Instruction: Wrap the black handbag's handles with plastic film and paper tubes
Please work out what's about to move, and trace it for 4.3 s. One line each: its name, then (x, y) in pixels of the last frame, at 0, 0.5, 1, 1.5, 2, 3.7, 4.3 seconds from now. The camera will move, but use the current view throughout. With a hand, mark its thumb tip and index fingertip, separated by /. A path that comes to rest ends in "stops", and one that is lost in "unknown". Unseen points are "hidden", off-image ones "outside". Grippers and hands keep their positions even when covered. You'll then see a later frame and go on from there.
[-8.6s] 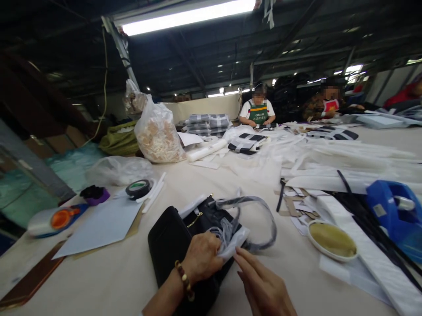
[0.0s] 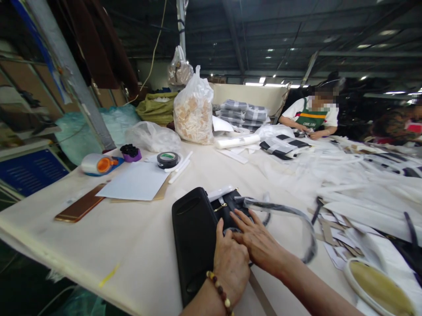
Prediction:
brown and white cardboard strip: (261, 295) (259, 294) (257, 292) (256, 289) (247, 257) (252, 269) (250, 268)
right hand: (236, 241)/(229, 238) (236, 241)/(228, 237) (247, 237)/(238, 240) (252, 243)/(242, 248) (256, 262)/(243, 254) (252, 258)/(251, 273) (250, 262)/(250, 278)

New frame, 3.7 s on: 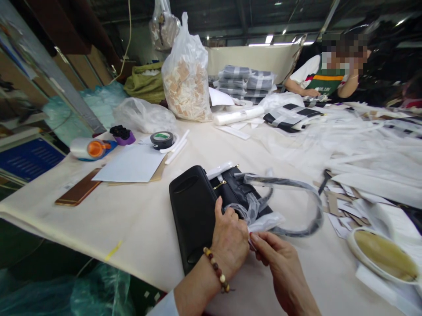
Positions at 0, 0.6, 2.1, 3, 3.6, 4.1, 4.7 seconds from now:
brown and white cardboard strip: (251, 242) (250, 241) (248, 237) (250, 235) stops

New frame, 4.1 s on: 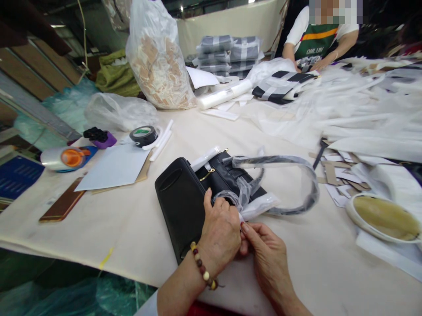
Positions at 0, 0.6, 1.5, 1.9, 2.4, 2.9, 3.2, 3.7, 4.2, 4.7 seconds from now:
left hand: (236, 219)/(236, 223) (238, 217)/(236, 224) (235, 218)/(238, 223) (239, 219)/(240, 223) (235, 217)/(241, 225) (240, 218)/(243, 229) (239, 218)/(242, 228) (242, 223)/(244, 226) (239, 226)/(242, 226) (239, 225)/(241, 230)
right hand: (243, 223)/(242, 235) (242, 222)/(241, 234) (239, 220)/(242, 232) (240, 222)/(245, 233) (240, 225)/(244, 231) (239, 221)/(243, 231) (248, 236)/(244, 231) (242, 219)/(241, 230) (250, 211)/(243, 228) (247, 222)/(244, 224)

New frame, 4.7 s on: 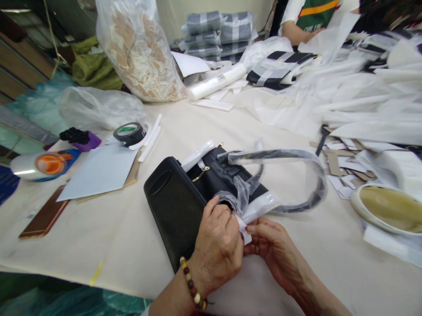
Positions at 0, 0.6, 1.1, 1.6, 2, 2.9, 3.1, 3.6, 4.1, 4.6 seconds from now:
brown and white cardboard strip: (244, 231) (243, 227) (241, 223) (241, 222) (244, 228) (241, 221) (241, 221) (244, 227) (242, 226) (241, 230)
left hand: (238, 230)/(240, 235) (234, 224)/(239, 228) (232, 225)/(239, 227) (238, 222)/(240, 226) (235, 220)/(240, 225) (233, 221)/(239, 224) (232, 221)/(238, 223) (233, 220)/(238, 224) (233, 221)/(236, 229) (229, 221)/(234, 228)
right hand: (247, 227)/(244, 229) (249, 229)/(244, 224) (247, 225)/(247, 227) (244, 222)/(247, 229) (246, 223)/(246, 230) (240, 219)/(246, 227) (241, 222)/(245, 229) (241, 220)/(241, 225) (240, 229)/(241, 232) (237, 233)/(238, 232)

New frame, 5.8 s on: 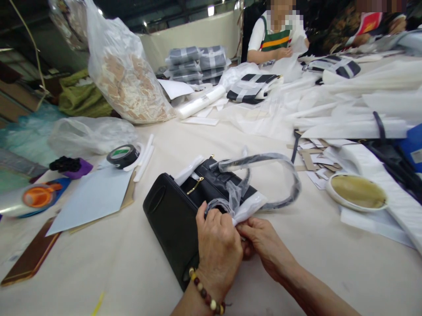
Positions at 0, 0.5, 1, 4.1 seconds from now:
right hand: (234, 229)/(235, 233) (235, 227)/(238, 232) (244, 229)/(247, 233) (366, 219)/(360, 216)

